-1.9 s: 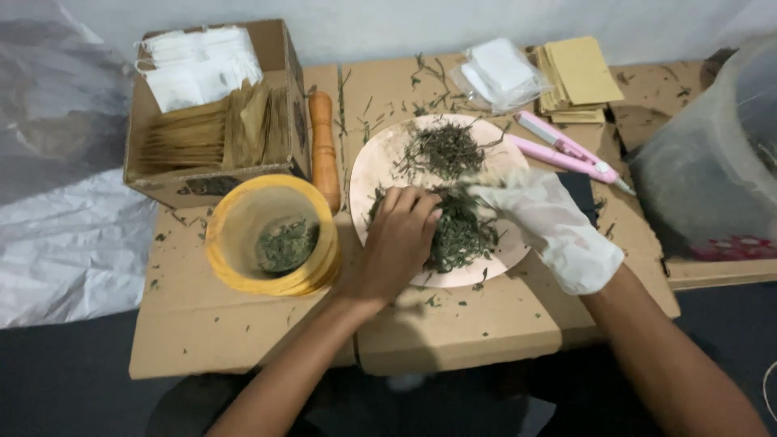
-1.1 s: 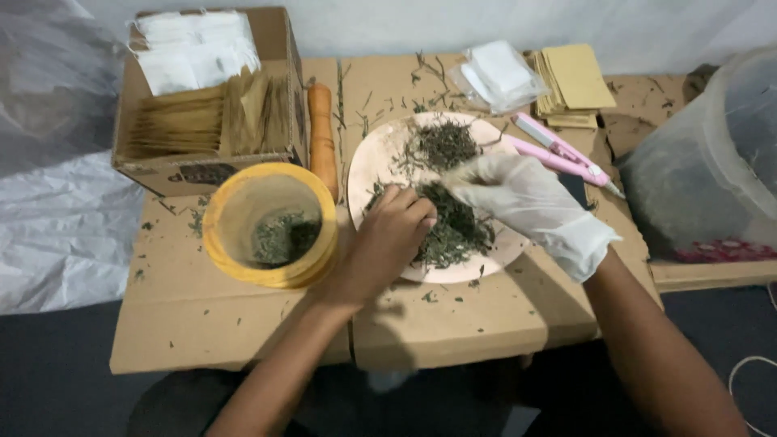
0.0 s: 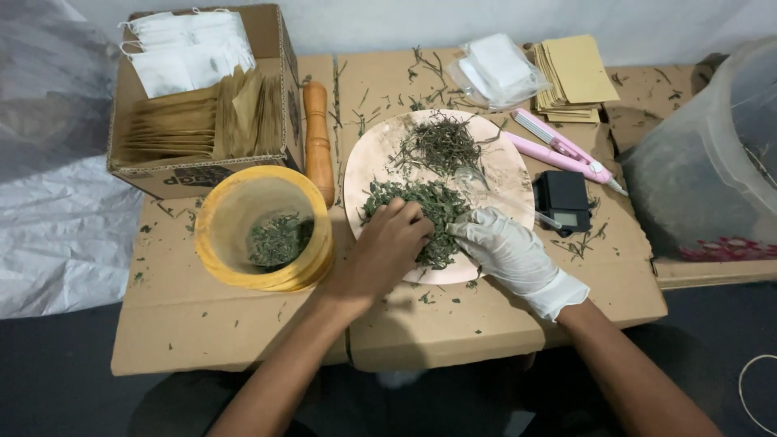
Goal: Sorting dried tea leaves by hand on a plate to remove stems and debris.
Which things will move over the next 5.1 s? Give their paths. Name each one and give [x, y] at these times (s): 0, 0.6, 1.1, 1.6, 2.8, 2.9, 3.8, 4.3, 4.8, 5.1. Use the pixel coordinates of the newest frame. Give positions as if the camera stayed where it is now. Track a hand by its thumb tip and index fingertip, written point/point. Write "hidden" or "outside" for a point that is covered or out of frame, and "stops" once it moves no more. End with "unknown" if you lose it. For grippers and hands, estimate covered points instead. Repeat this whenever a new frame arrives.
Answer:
pile of dried green tea leaves: [429, 218] [433, 219] [420, 210] [423, 209] [381, 217] [442, 208] [429, 215] [431, 214] stops
pinch of dried tea leaves: hidden hidden hidden [467, 225] [346, 161] [267, 188] hidden hidden hidden hidden
left hand: [425, 238]/[421, 243] [430, 242]/[429, 242] [466, 243]/[452, 237] [452, 232]/[445, 231] [450, 238]/[439, 250] [449, 243]/[442, 259] [451, 220]/[451, 219] [447, 217]/[446, 218] [448, 221]/[444, 222] [445, 215]/[442, 224]
right hand: [459, 242]/[450, 229] [469, 213]/[470, 203] [456, 225]/[458, 216] [460, 215]/[462, 210] [351, 169]/[354, 153] [280, 191]/[276, 168] [454, 218]/[451, 209] [466, 214]/[467, 212] [465, 196]/[466, 188] [446, 220]/[446, 206]

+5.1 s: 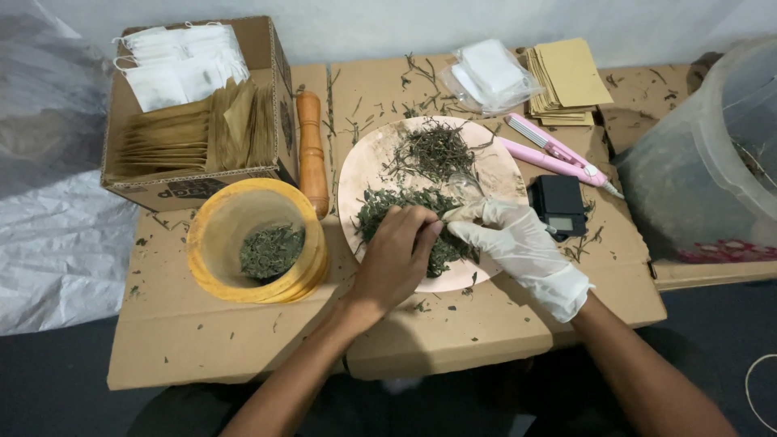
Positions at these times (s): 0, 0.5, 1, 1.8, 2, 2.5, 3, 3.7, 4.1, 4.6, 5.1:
pile of dried green tea leaves: [427, 221] [428, 221] [428, 220] [426, 221] [425, 220] [427, 220] [428, 221] [425, 220] [429, 223] [410, 214] [409, 214]
left hand: [438, 223]/[436, 231] [434, 221]/[432, 231] [436, 223]/[433, 231] [438, 238]/[427, 239] [437, 237]/[427, 236] [432, 239]/[429, 237] [426, 240]/[425, 237] [420, 244]/[419, 240] [426, 234]/[423, 235] [470, 256]/[461, 219] [452, 239]/[458, 232]
right hand: [439, 227]/[439, 213] [454, 217]/[454, 212] [448, 225]/[452, 217] [466, 224]/[460, 216] [460, 244]/[449, 232] [456, 231]/[457, 225] [459, 223]/[455, 217] [445, 249]/[441, 234] [458, 221]/[457, 220] [442, 216]/[445, 219] [442, 225]/[446, 228]

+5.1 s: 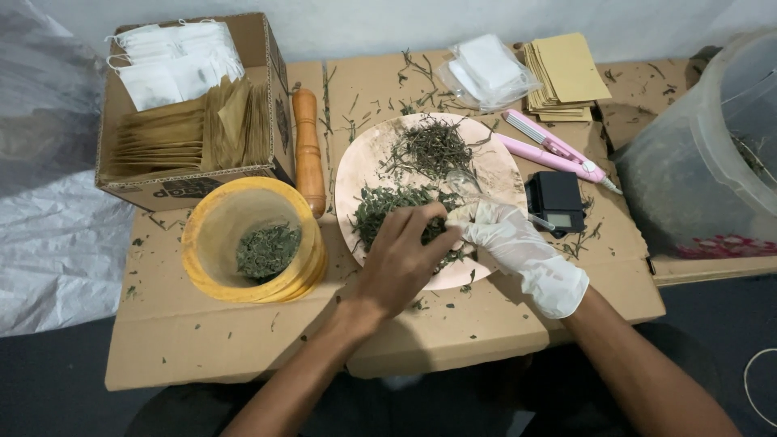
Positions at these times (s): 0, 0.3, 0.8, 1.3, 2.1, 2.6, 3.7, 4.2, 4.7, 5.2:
pile of dried green tea leaves: [407, 212] [405, 213] [430, 226] [421, 219] [419, 218] [428, 220] [431, 237] [429, 238] [426, 236] [429, 227]
left hand: [450, 237]/[456, 231] [447, 234]/[447, 235] [430, 222]/[431, 218] [442, 236]/[438, 229] [440, 236]/[438, 235] [425, 227]/[425, 227] [423, 212]/[423, 218] [435, 221]/[430, 220] [445, 229]/[429, 216] [409, 210]/[408, 206]
right hand: [439, 223]/[444, 227] [443, 229]/[448, 232] [463, 222]/[466, 224] [455, 217]/[457, 223] [446, 211]/[452, 218] [452, 193]/[457, 205] [411, 197]/[405, 194] [427, 215]/[423, 206] [446, 223]/[437, 223] [456, 170]/[459, 145]

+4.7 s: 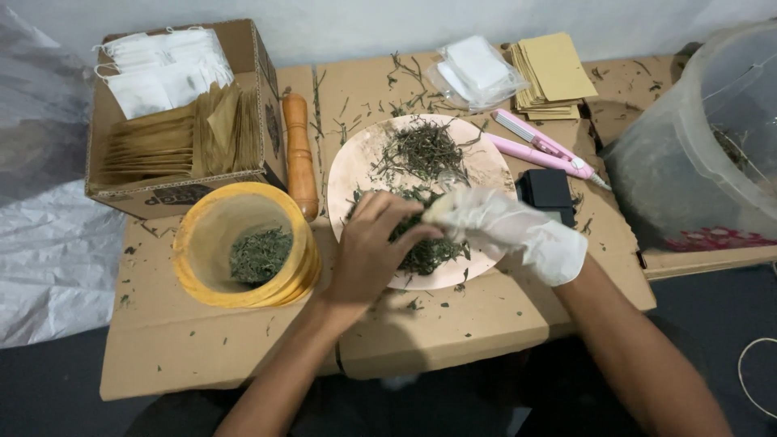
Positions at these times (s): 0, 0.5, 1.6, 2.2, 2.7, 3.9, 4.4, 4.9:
left hand: [437, 229]/[421, 217] [402, 211]/[401, 208] [398, 230]/[399, 226] [424, 221]/[427, 217] [421, 218]/[421, 217] [420, 218]/[423, 213] [417, 224]/[414, 216] [411, 236]/[412, 231]
right hand: [439, 223]/[431, 223] [448, 171]/[450, 146] [439, 218]/[441, 216] [438, 225]/[438, 218] [442, 221]/[443, 217] [425, 226]/[431, 219] [461, 168]/[474, 139] [436, 240]/[435, 228]

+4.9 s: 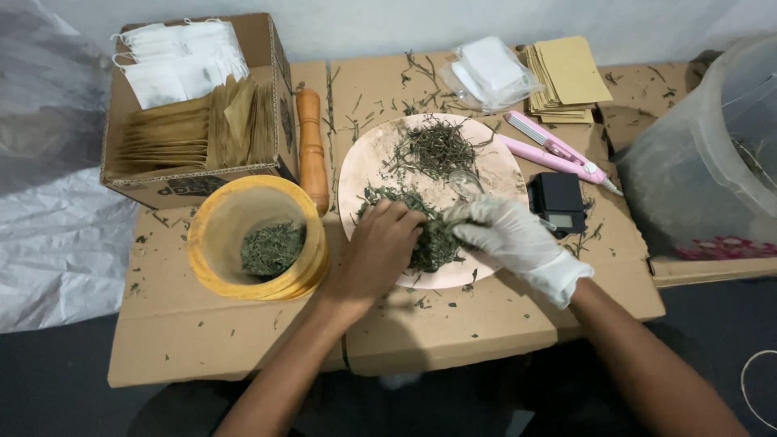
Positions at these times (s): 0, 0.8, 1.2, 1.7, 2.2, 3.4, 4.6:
left hand: [420, 236]/[421, 231] [454, 241]/[436, 245] [442, 235]/[430, 237] [437, 230]/[426, 234] [419, 223]/[407, 232] [426, 224]/[428, 216] [430, 219]/[432, 215]
right hand: [446, 240]/[445, 228] [440, 209]/[450, 194] [447, 208]/[458, 199] [449, 226]/[452, 214] [462, 149]/[465, 129] [444, 216]/[450, 200] [449, 222]/[453, 213]

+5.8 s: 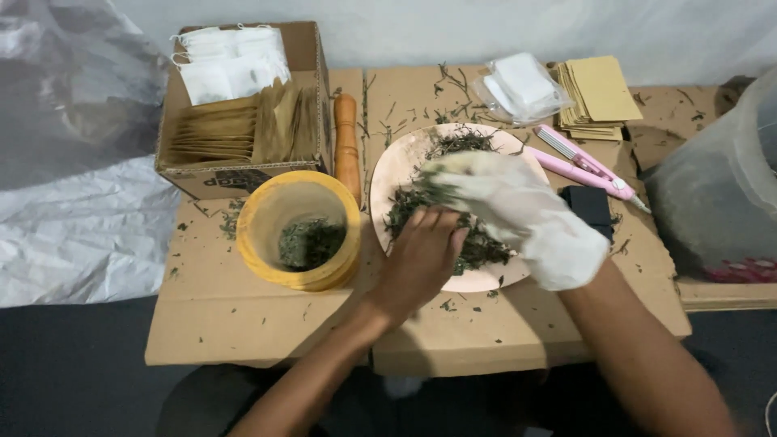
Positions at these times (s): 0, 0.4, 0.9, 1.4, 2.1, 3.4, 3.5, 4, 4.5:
pile of dried green tea leaves: [443, 227] [456, 225] [473, 227] [454, 235] [452, 224] [442, 222] [442, 222] [435, 218] [458, 232]
handful of dried tea leaves: [430, 189] [302, 216] [300, 235] hidden hidden hidden hidden hidden hidden
left hand: [461, 236]/[455, 228] [472, 221]/[461, 210] [446, 230]/[435, 220] [444, 242]/[442, 241] [455, 251]/[449, 249] [441, 286]/[438, 283] [442, 277]/[440, 274] [482, 244]/[480, 231] [472, 217]/[470, 220]
right hand: [433, 187]/[429, 171] [295, 212]/[298, 205] [311, 216]/[289, 198] [488, 236]/[488, 228] [489, 247]/[489, 243] [503, 226]/[507, 233] [498, 227]/[502, 233] [484, 247]/[484, 248] [490, 239]/[490, 240]

